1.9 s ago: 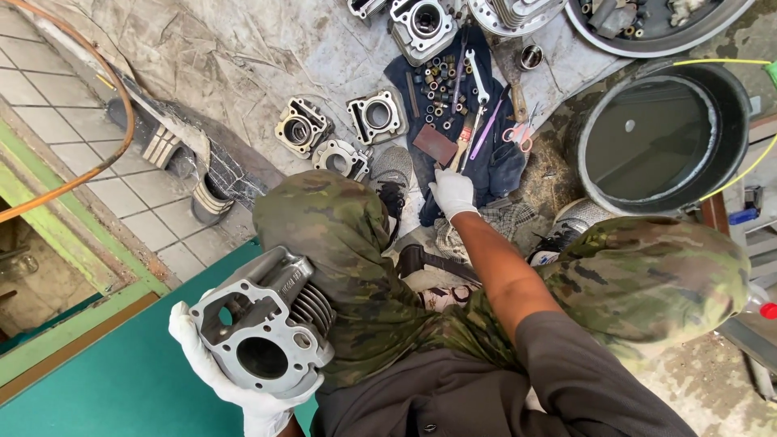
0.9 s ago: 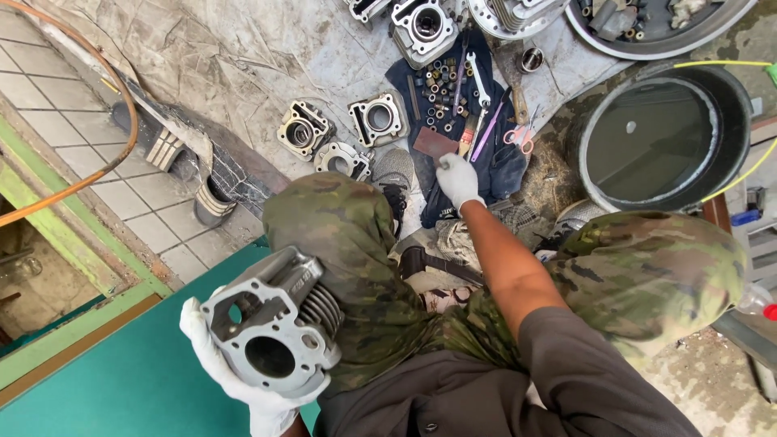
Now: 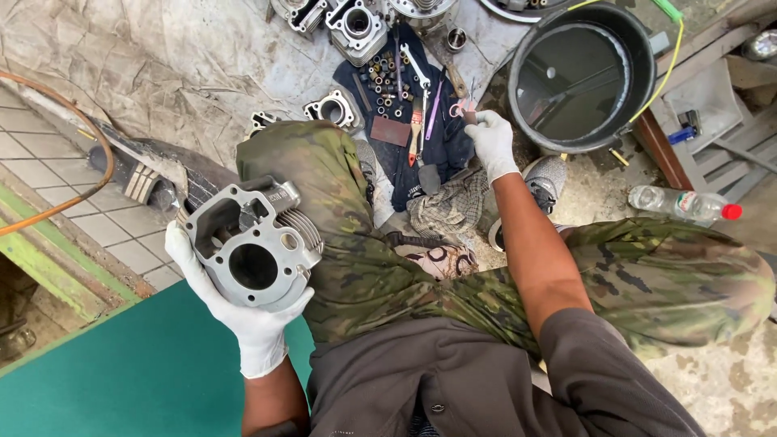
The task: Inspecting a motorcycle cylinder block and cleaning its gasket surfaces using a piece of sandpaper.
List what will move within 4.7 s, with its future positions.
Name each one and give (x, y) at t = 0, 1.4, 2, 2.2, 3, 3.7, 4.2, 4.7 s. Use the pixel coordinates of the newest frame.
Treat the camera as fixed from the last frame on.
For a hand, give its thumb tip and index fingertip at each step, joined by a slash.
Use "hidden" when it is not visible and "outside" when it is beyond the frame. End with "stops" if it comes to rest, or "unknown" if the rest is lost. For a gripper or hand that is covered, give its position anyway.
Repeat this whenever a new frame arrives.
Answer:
finned motorcycle cylinder block: (253, 245) (269, 230) (280, 224) (293, 228) (273, 250) (309, 221) (339, 204) (342, 201)
small folded sandpaper strip: (470, 117) (465, 168) (459, 164) (447, 140) (409, 133) (404, 199) (382, 187) (386, 185)
left hand: (313, 288)/(173, 242) (321, 271)/(192, 221) (337, 266)/(206, 210) (347, 275)/(219, 216) (334, 286)/(196, 236) (366, 260)/(234, 211) (393, 237)/(274, 183) (386, 236)/(282, 178)
right hand: (468, 131)/(469, 123) (467, 176)/(463, 170) (462, 172)/(463, 172) (446, 150)/(445, 145) (399, 137)/(402, 131) (384, 201)/(381, 189) (403, 215)/(375, 196) (368, 281)/(380, 198)

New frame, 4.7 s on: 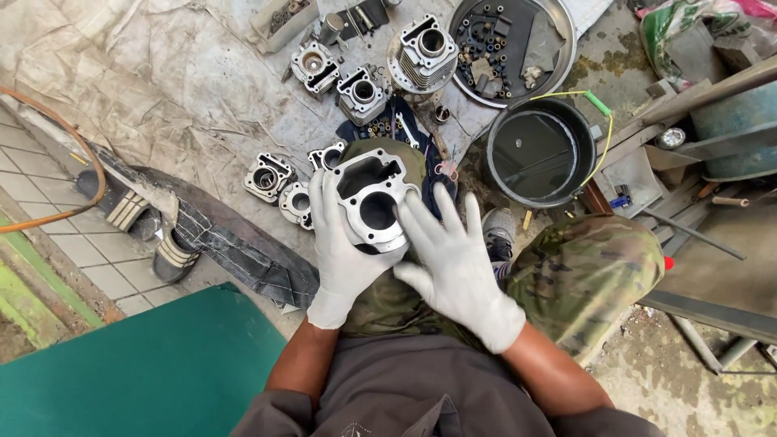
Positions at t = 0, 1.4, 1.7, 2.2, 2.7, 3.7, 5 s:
small folded sandpaper strip: (410, 191) hidden (409, 195) (390, 167) (392, 163) hidden hidden
right hand: (390, 273)/(402, 204) (379, 248)/(397, 185) (381, 267)/(400, 202) (373, 236)/(391, 175) (371, 240)/(393, 179) (377, 238)/(402, 182) (376, 264)/(396, 200)

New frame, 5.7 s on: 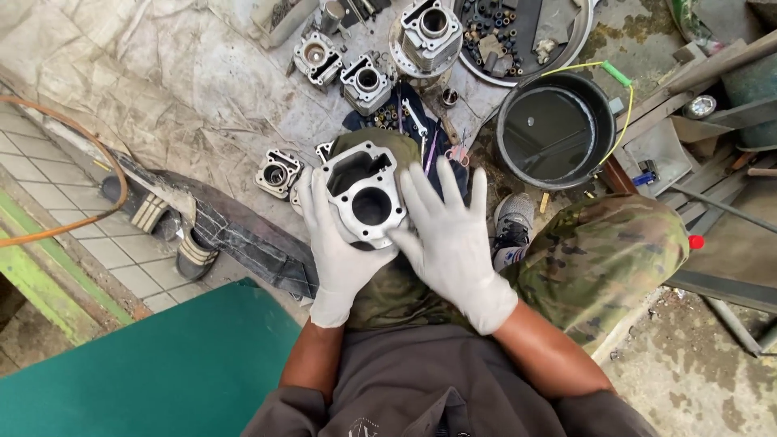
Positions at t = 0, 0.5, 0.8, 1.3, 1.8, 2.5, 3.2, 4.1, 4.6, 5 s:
finned motorcycle cylinder block: (365, 194) (365, 199) (359, 198) (361, 195) (366, 198) (364, 198) (362, 201) (324, 212) (306, 220) (306, 227)
small folded sandpaper strip: hidden hidden hidden hidden hidden hidden hidden (443, 150) (430, 173) (432, 154)
left hand: (400, 233)/(317, 173) (402, 237)/(314, 176) (395, 234)/(310, 174) (397, 230)/(309, 175) (407, 232)/(316, 178) (400, 232)/(312, 182) (408, 233)/(312, 185) (369, 246)/(266, 195) (354, 245)/(243, 204) (295, 243)/(242, 220)
right hand: (383, 236)/(402, 178) (382, 253)/(398, 190) (375, 270)/(389, 200) (373, 286)/(383, 213) (374, 262)/(392, 189) (371, 280)/(382, 205) (381, 279)/(394, 208) (443, 158)/(445, 156) (436, 180)/(438, 176) (420, 197)/(423, 198)

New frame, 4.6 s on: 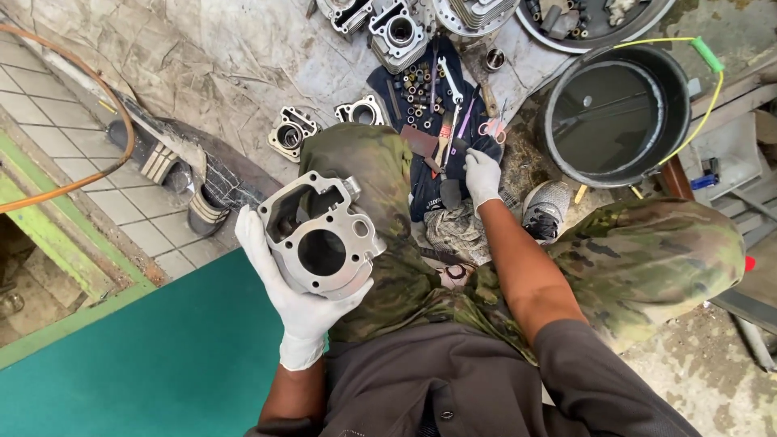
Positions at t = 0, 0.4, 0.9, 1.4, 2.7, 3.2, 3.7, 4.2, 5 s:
finned motorcycle cylinder block: (318, 237) (318, 238) (318, 224) (323, 232) (311, 254) (302, 235) (311, 230) (314, 237) (317, 263)
small folded sandpaper strip: (460, 146) (466, 126) stops
dark grey sandpaper piece: (450, 193) (450, 193) (452, 185) (449, 181) (469, 191) hidden hidden hidden hidden
narrow brown sandpaper scrap: (432, 164) (432, 164) (432, 164) (432, 164) (432, 164) (432, 164) (429, 159) (426, 154) (401, 138)
left hand: (371, 265)/(247, 219) (305, 255)/(246, 228) (286, 232)/(272, 196) (379, 275)/(253, 217) (365, 284)/(237, 238) (356, 275)/(228, 227) (362, 271)/(241, 215) (364, 275)/(245, 222) (369, 296)/(247, 247)
right hand: (466, 157)/(468, 151) (446, 174)/(448, 175) (453, 178)/(460, 177) (453, 186)/(448, 187) (471, 181)/(473, 176) (455, 166)/(453, 170) (429, 182)/(429, 163) (433, 159)/(420, 150) (412, 133)/(407, 134)

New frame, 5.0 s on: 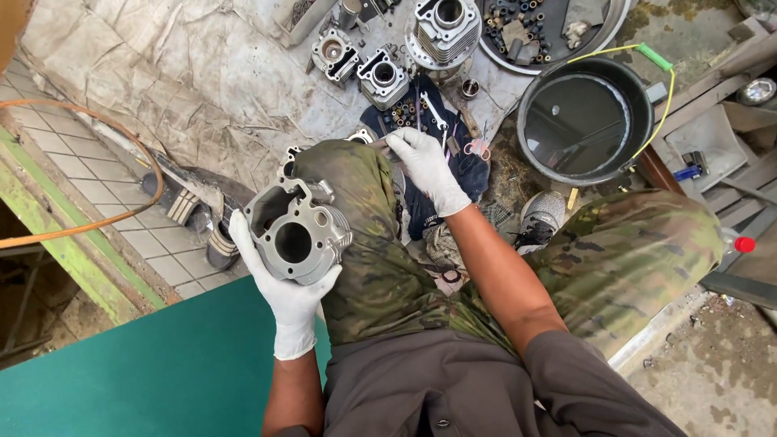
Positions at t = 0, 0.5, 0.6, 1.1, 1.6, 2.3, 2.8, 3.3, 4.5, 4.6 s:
finned motorcycle cylinder block: (297, 231) (281, 239) (281, 236) (283, 217) (309, 204) (349, 183) (361, 213) (378, 225) (344, 216) (345, 218)
flat metal file: (384, 125) (384, 125) (384, 125) (384, 125) (381, 125) (411, 49) (444, 66) (421, 114) stops
narrow brown sandpaper scrap: (379, 143) (435, 170) hidden hidden hidden hidden hidden hidden hidden hidden
left hand: (346, 261)/(238, 217) (332, 273)/(212, 231) (329, 271)/(211, 227) (319, 239)/(221, 208) unknown
right hand: (387, 136)/(383, 138) (440, 161)/(438, 161) (434, 175)/(432, 179) (398, 153)/(399, 153) (384, 143)/(390, 140) (412, 63)/(410, 73) (451, 81)/(444, 78) (431, 137)/(417, 100) (449, 183)/(455, 189) (451, 206)/(452, 202)

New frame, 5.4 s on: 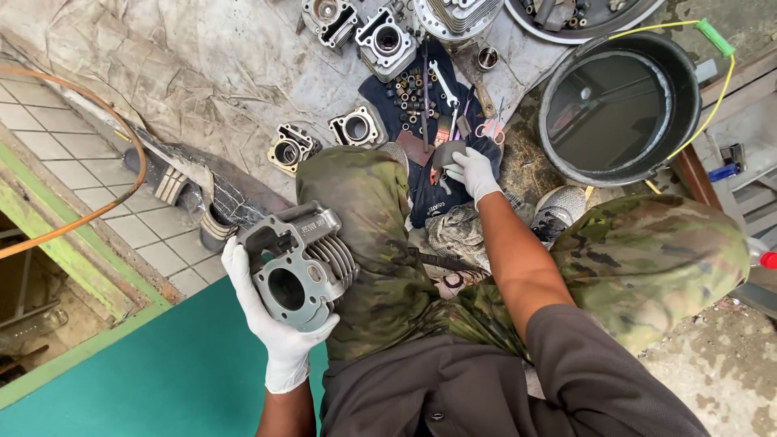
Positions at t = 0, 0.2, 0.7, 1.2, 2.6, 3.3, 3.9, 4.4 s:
finned motorcycle cylinder block: (297, 267) (298, 269) (310, 278) (307, 249) (438, 291) (482, 284) (516, 278) (513, 261)
small folded sandpaper strip: (463, 126) (463, 126) (463, 126) (463, 133) (475, 240) hidden hidden hidden
dark grey sandpaper piece: (447, 154) (449, 152) (425, 180) (425, 180) hidden hidden hidden hidden
left hand: (342, 294)/(220, 251) (342, 286)/(220, 248) (366, 336)/(237, 259) (349, 297)/(251, 231) (457, 332)/(400, 251) (502, 333)/(470, 242) (523, 321)/(517, 243) (520, 292)/(507, 213)
right hand: (452, 152)/(455, 145) (447, 151)/(454, 141) (456, 161)/(459, 156) (455, 135)/(463, 126) (483, 267)/(469, 257) (489, 299)/(512, 256) (504, 299)/(545, 254) (501, 274)/(546, 219)

